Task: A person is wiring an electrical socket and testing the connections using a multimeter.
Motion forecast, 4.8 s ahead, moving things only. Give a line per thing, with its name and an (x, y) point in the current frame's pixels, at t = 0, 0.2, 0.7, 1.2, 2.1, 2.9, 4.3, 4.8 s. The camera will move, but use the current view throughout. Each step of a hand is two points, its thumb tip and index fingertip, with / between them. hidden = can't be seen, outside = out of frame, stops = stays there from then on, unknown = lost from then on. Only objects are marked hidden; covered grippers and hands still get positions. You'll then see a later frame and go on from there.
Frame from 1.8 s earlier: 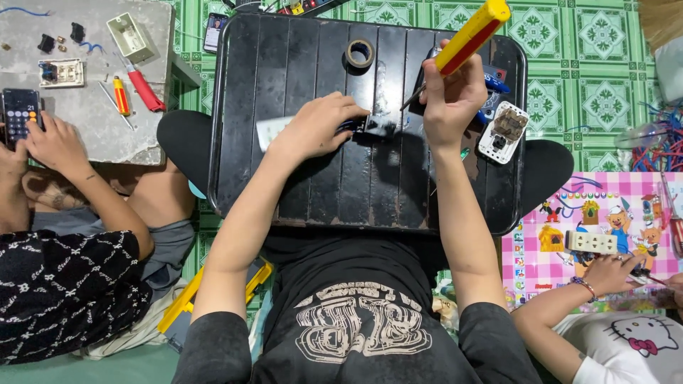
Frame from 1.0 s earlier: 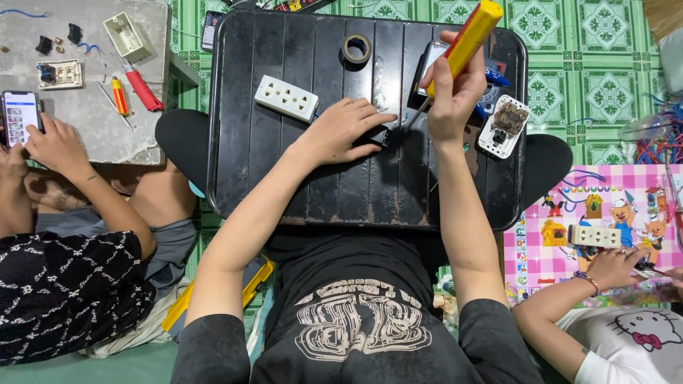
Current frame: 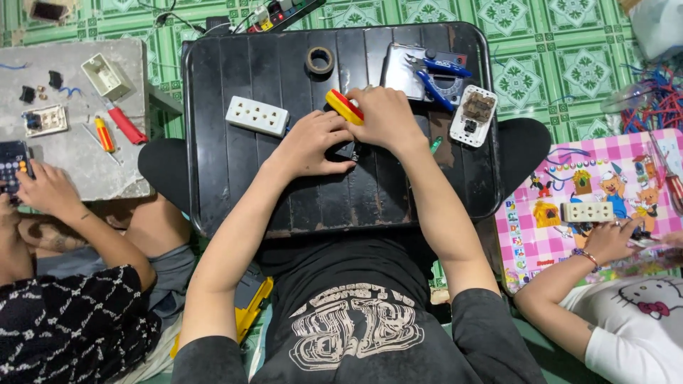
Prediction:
small black circuit breaker: (343, 150) (346, 152) (335, 138) (335, 138) (343, 145) (321, 126) stops
white three-outlet socket: (257, 115) (257, 115) (257, 115) (257, 115) (257, 115) (234, 122) (235, 117) (229, 120)
short blue wire: hidden hidden (615, 147) (566, 145) hidden (349, 108) (346, 118) (343, 116)
left hand: (355, 164)/(351, 142) (355, 163)/(354, 140) (348, 152)/(348, 130) (342, 155)/(347, 132) (355, 157)/(352, 138) (335, 131)/(325, 108) (336, 136)/(334, 114) (333, 133)/(333, 113)
right hand: (350, 123)/(350, 100) (353, 125)/(361, 106) (551, 131)/(547, 126) (539, 176)/(550, 155) (581, 118)/(577, 111) (357, 112)/(350, 108) (352, 111)/(343, 112) (345, 118)/(339, 114)

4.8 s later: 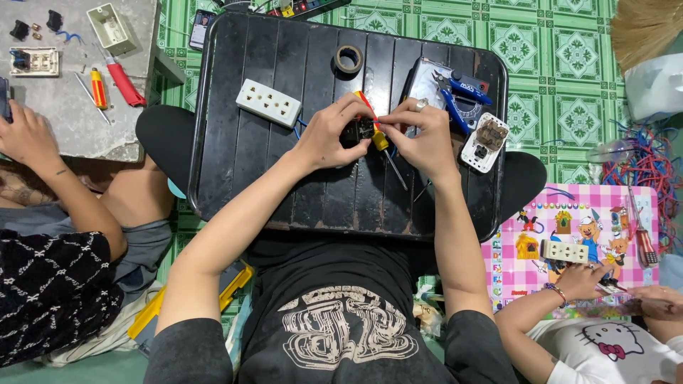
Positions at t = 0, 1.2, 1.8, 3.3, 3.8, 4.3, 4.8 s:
large yellow and red screwdriver: (376, 130) (376, 130) (377, 117) (405, 113) stops
small black circuit breaker: (359, 131) (355, 128) (350, 131) (370, 148) stops
short blue wire: (384, 124) (393, 135) (390, 147) (386, 169) stops
left hand: (369, 138)/(375, 119) (368, 137)/(375, 111) (362, 140)/(373, 123) (372, 155)/(384, 130) (372, 156)/(378, 139) (377, 152)/(375, 143) (378, 154)/(375, 141)
right hand: (383, 126)/(379, 121) (389, 114)/(384, 107) (380, 140)/(385, 102) (395, 138)/(407, 99) (383, 137)/(409, 99) (379, 133)/(390, 102) (381, 134)/(386, 107)

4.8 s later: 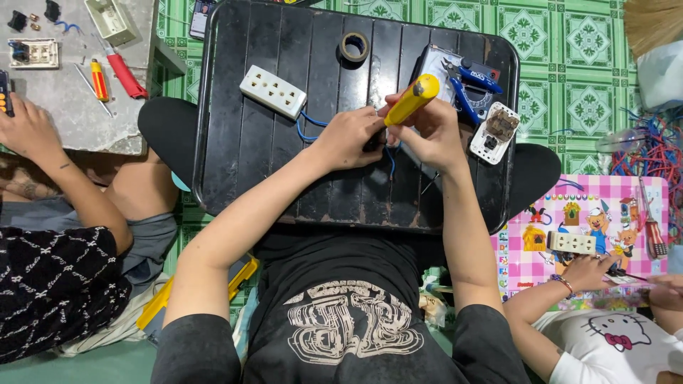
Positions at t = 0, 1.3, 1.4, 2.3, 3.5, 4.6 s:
large yellow and red screwdriver: (408, 103) (405, 116) (407, 113) (403, 116) (441, 78) (404, 110)
short blue wire: (392, 162) (394, 163) (394, 163) (392, 159) (392, 156) (398, 143)
left hand: (380, 149)/(378, 136) (381, 151)/(398, 121) (382, 148)/(400, 120) (379, 151)/(387, 127) (382, 158)/(391, 119) (379, 146)/(377, 127)
right hand: (384, 128)/(389, 101) (394, 133)/(398, 110) (392, 131)/(402, 104) (392, 134)/(392, 114) (428, 97)/(432, 80) (406, 128)/(415, 113)

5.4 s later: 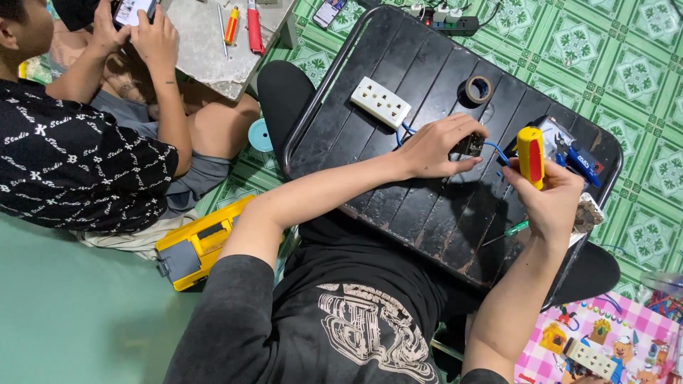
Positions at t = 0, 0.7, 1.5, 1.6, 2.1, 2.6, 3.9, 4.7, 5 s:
large yellow and red screwdriver: (531, 162) (509, 169) (508, 162) (507, 161) (490, 164) (496, 163) (500, 162) (497, 162) (510, 162)
short blue wire: (499, 153) hidden hidden (485, 154) (488, 147) hidden hidden hidden (482, 163)
right hand: (509, 174)/(518, 156) (494, 167)/(505, 163) (490, 160)/(501, 163) (490, 164)/(501, 164) (487, 166)/(493, 161) (488, 167)/(492, 160) (481, 163)/(493, 166) (481, 165)/(491, 164) (494, 170)/(501, 166)

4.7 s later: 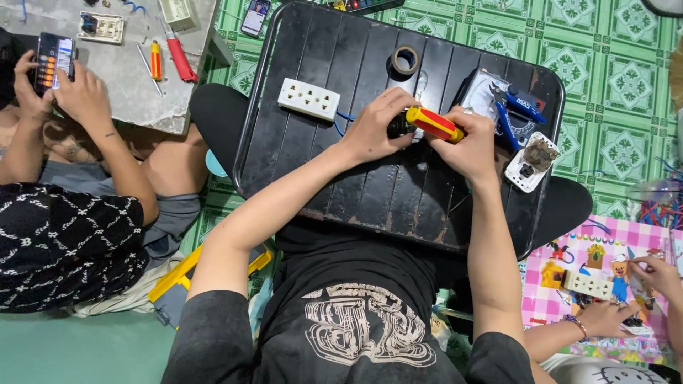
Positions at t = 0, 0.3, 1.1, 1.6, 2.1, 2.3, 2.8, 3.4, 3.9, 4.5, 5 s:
large yellow and red screwdriver: (440, 127) (452, 123) (455, 125) (460, 129) (480, 111) (485, 110) (461, 125) (444, 126) (439, 125) (438, 127) (458, 122)
short blue wire: hidden (427, 132) (433, 132) (431, 132) (427, 133) (435, 131) (433, 107) hidden hidden hidden (428, 124)
left hand: (413, 132)/(420, 109) (418, 140)/(418, 116) (419, 132)/(415, 128) (419, 136)/(418, 136) (429, 143)/(428, 112) (415, 148)/(429, 103) (415, 127)/(424, 100) (419, 130)/(420, 105) (419, 127)/(415, 103) (417, 132)/(419, 106) (418, 130)/(416, 109)
right hand: (426, 134)/(434, 130) (440, 135)/(445, 129) (441, 135)/(442, 125) (444, 144)/(442, 136) (462, 126)/(461, 119) (463, 120)/(465, 114) (442, 131)/(449, 120) (426, 130)/(436, 131) (427, 131)/(438, 134) (422, 131)/(435, 136) (434, 128)/(446, 119)

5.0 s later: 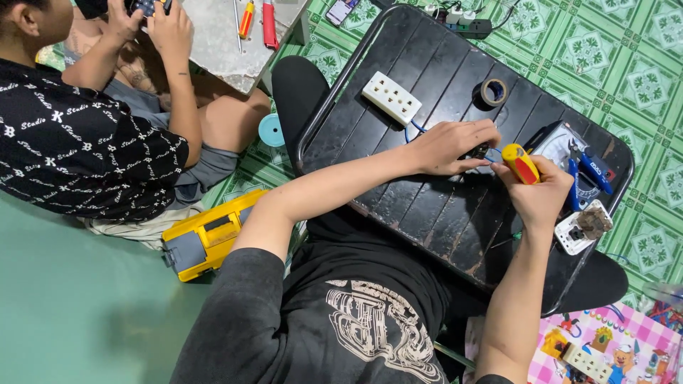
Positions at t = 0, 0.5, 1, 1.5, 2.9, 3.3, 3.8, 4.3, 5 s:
large yellow and red screwdriver: (524, 167) (541, 167) (588, 163) (557, 161) (553, 157) (549, 153) stops
small black circuit breaker: (477, 151) (475, 160) (478, 171) stops
short blue wire: (493, 160) (503, 178) (491, 187) stops
left hand: (486, 162)/(494, 142) (483, 165)/(484, 161) (479, 174)/(481, 166) (474, 174)/(481, 166) (475, 172)/(482, 167) (479, 172)/(486, 163) (476, 174)/(495, 160) (478, 174)/(488, 165) (475, 172)/(484, 166)
right hand: (498, 165)/(513, 161) (522, 174)/(530, 152) (567, 171)/(583, 145) (525, 161)/(549, 145) (502, 165)/(529, 142) (505, 167)/(525, 143) (508, 165)/(519, 142) (501, 159)/(516, 146) (503, 162)/(527, 147)

